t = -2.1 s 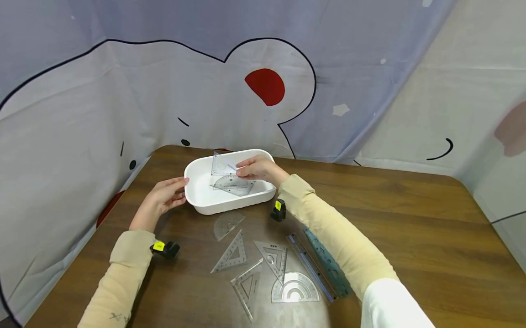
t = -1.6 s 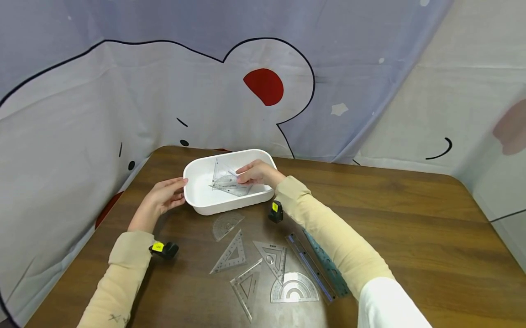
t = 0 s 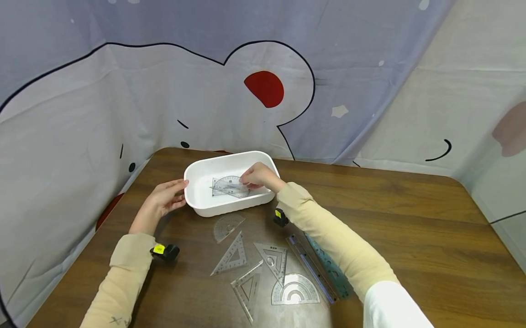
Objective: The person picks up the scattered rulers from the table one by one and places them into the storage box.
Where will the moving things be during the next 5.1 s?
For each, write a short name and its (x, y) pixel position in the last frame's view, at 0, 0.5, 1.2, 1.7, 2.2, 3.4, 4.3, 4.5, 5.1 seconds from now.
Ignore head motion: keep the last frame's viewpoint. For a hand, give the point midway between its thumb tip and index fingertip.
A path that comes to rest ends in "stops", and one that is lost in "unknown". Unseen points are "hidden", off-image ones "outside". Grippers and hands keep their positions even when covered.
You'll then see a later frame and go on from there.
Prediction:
teal plastic ruler: (326, 263) (326, 263) (326, 263) (326, 263) (328, 262) (331, 262) (333, 249) (332, 245) (305, 219)
right hand: (239, 181) (246, 174) (273, 192) (302, 213) (308, 228) (311, 234) (321, 214) (321, 209) (308, 187)

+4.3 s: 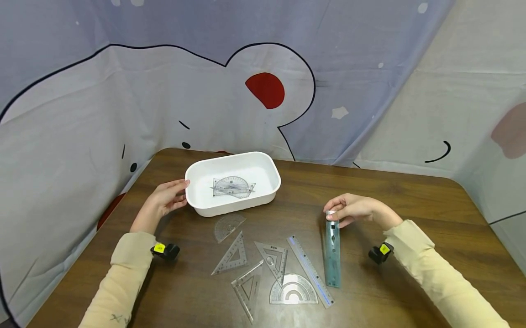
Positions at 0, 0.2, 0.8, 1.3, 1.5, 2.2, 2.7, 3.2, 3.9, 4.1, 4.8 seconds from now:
teal plastic ruler: (333, 250) (332, 245) (306, 220) (271, 190) (259, 185) (236, 184) (230, 185) stops
right hand: (322, 215) (321, 210) (308, 188) (290, 171) (279, 168) (252, 169) (247, 171) (248, 175) (250, 175) (251, 172) (252, 183)

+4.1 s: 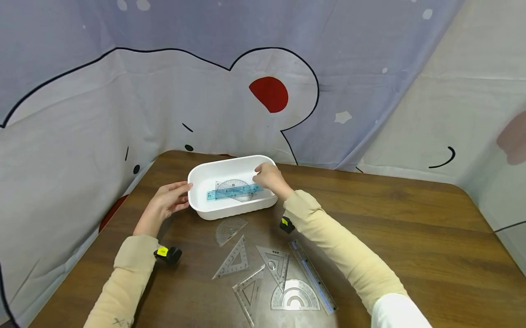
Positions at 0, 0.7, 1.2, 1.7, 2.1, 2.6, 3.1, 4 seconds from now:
right hand: (253, 175) (254, 186) (276, 213) (292, 239) (294, 245) (292, 249) (294, 251) (298, 250)

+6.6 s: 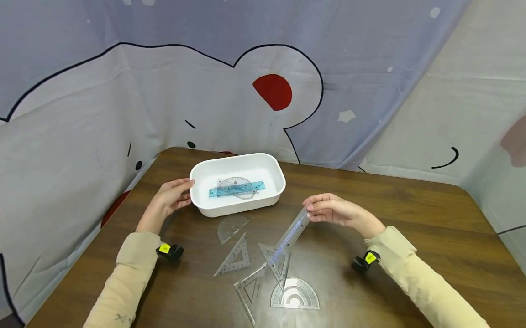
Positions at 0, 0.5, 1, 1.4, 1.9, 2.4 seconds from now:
clear ruler with blue stripe: (289, 236) (268, 203) (243, 180) (236, 178) (232, 186) (233, 189)
right hand: (303, 207) (291, 182) (269, 170) (256, 168) (246, 175) (252, 180)

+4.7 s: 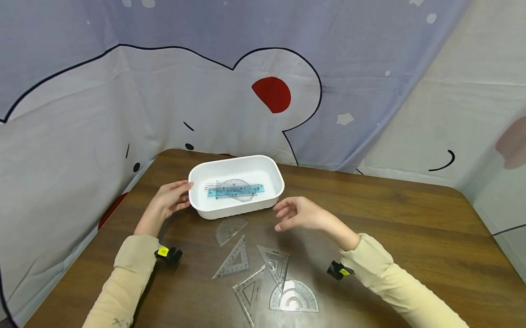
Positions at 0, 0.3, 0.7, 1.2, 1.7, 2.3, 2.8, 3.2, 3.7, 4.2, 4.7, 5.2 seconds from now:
clear set square with triangular cutout: (277, 264) (277, 264) (277, 264) (276, 263) (276, 263) (280, 258) (278, 249) (274, 231) (260, 198) (247, 183) (243, 187) (242, 190)
right hand: (273, 218) (277, 230) (274, 245) (272, 259) (272, 262) (276, 246) (277, 237) (273, 221) (261, 190) (249, 173) (244, 178) (246, 182)

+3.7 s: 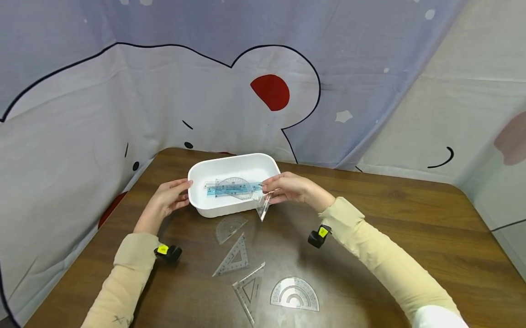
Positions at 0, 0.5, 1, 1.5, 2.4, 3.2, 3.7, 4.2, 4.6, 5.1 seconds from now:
clear set square with triangular cutout: (260, 196) (246, 181) (242, 185) (241, 188) stops
small clear protractor: (229, 227) (229, 227) (229, 227) (229, 227) (229, 227) (229, 227) (229, 227) (229, 228) (232, 227) (243, 231)
right hand: (260, 188) (248, 171) (244, 177) (245, 180) (241, 172) (236, 195) (238, 216) (239, 225) (246, 227) (257, 232)

